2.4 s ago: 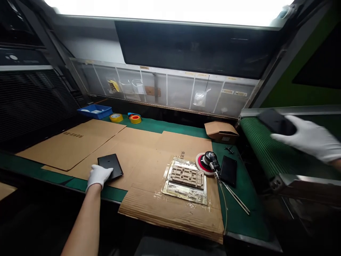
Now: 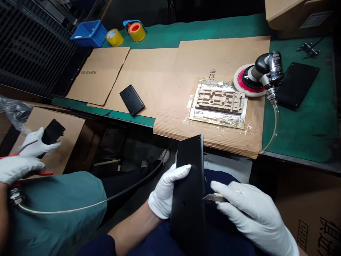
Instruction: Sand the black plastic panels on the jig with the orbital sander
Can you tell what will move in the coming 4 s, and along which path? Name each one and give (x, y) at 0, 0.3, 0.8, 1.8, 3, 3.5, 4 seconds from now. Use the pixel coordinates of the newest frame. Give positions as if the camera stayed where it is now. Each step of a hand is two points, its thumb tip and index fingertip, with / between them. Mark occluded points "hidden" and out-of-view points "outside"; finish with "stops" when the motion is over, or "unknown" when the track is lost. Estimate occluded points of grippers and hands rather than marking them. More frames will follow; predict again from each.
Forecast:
black plastic panel: (188, 194) (188, 194) (208, 99) (219, 94) hidden hidden (212, 108)
orbital sander with red pad: (258, 75) (258, 75) (258, 75) (246, 72) (216, 95) (211, 89) (205, 85)
white utility knife: (221, 198) (221, 208) (293, 123) hidden (294, 119) stops
left hand: (189, 169)/(189, 175) (189, 168)/(192, 165) (218, 93)/(226, 80) (223, 114)/(232, 92) (225, 57)/(234, 61) (216, 52)/(224, 52) (188, 136)/(190, 141)
right hand: (223, 203)/(213, 186) (225, 214)/(213, 196) (291, 128)/(292, 125) (247, 64)/(254, 61) (211, 86)/(211, 76) unknown

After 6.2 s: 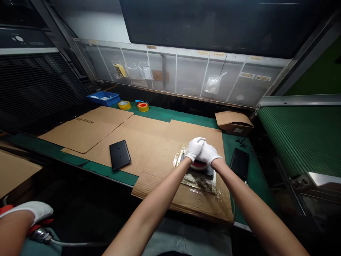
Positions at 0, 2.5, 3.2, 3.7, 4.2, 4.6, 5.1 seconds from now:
orbital sander with red pad: (199, 161) (189, 174) (201, 170) (204, 174) (185, 175) (206, 176) (186, 171)
left hand: (202, 143)/(207, 143) (187, 148)/(190, 151) (202, 145)/(204, 150) (207, 156)/(210, 159) (185, 161)/(190, 160) (215, 166)/(220, 165) (189, 161)/(194, 160)

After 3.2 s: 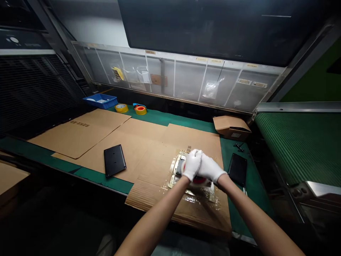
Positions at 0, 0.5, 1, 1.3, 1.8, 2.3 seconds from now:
orbital sander with red pad: (199, 176) (202, 181) (183, 182) (204, 183) (184, 177) (180, 178)
left hand: (200, 151)/(202, 155) (205, 163)/(209, 165) (182, 167)/(187, 166) (213, 173)/(218, 172) (187, 168)/(192, 166) (181, 168)/(186, 167)
right hand: (196, 166)/(195, 159) (203, 177)/(202, 167) (184, 177)/(183, 171) (215, 184)/(212, 178) (191, 177)/(189, 172) (186, 178)/(184, 172)

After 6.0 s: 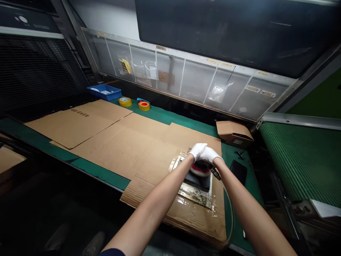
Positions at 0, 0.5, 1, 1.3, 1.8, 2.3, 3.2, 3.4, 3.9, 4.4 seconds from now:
orbital sander with red pad: hidden (184, 178) (194, 170) (196, 179) (200, 180) (201, 181) (186, 172) (191, 186) (199, 184) (213, 162)

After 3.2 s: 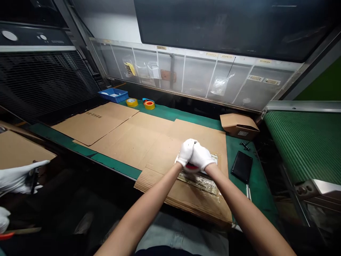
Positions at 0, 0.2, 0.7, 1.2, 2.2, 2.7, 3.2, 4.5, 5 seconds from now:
black plastic panel: (201, 157) (201, 157) (201, 157) (198, 164) (197, 151) (162, 142) (153, 150) (158, 153) (158, 153)
black plastic panel: hidden hidden hidden outside outside outside (315, 125) (187, 212) (185, 201)
orbital sander with red pad: (191, 162) (195, 173) (203, 172) (218, 153) (224, 156) stops
white utility knife: (249, 193) (249, 193) (249, 193) (249, 193) (249, 193) (249, 193) (249, 193) hidden (217, 225)
left hand: (192, 145)/(197, 147) (197, 158)/(203, 158) (215, 160)/(220, 159) (188, 174)/(190, 168) (188, 144)/(204, 146) (148, 134)/(166, 134) (148, 152)/(165, 149) (184, 199)/(193, 207) (183, 202)/(182, 190)
right hand: (189, 157)/(191, 147) (195, 172)/(194, 161) (211, 175)/(210, 162) (215, 149)/(222, 140) (242, 134)/(243, 125) unknown

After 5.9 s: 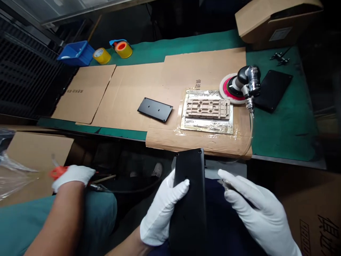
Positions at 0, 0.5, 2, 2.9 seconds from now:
black plastic panel: (189, 203) (185, 206) (184, 186) (206, 105)
orbital sander with red pad: (241, 85) (241, 85) (241, 85) (231, 85)
white utility knife: (230, 188) (217, 210) hidden (282, 117)
left hand: (193, 179)/(194, 167) (187, 177)/(188, 170) (184, 164)/(186, 158) (211, 121)/(222, 100)
right hand: (225, 194)/(220, 173) (217, 214)/(205, 195) unknown

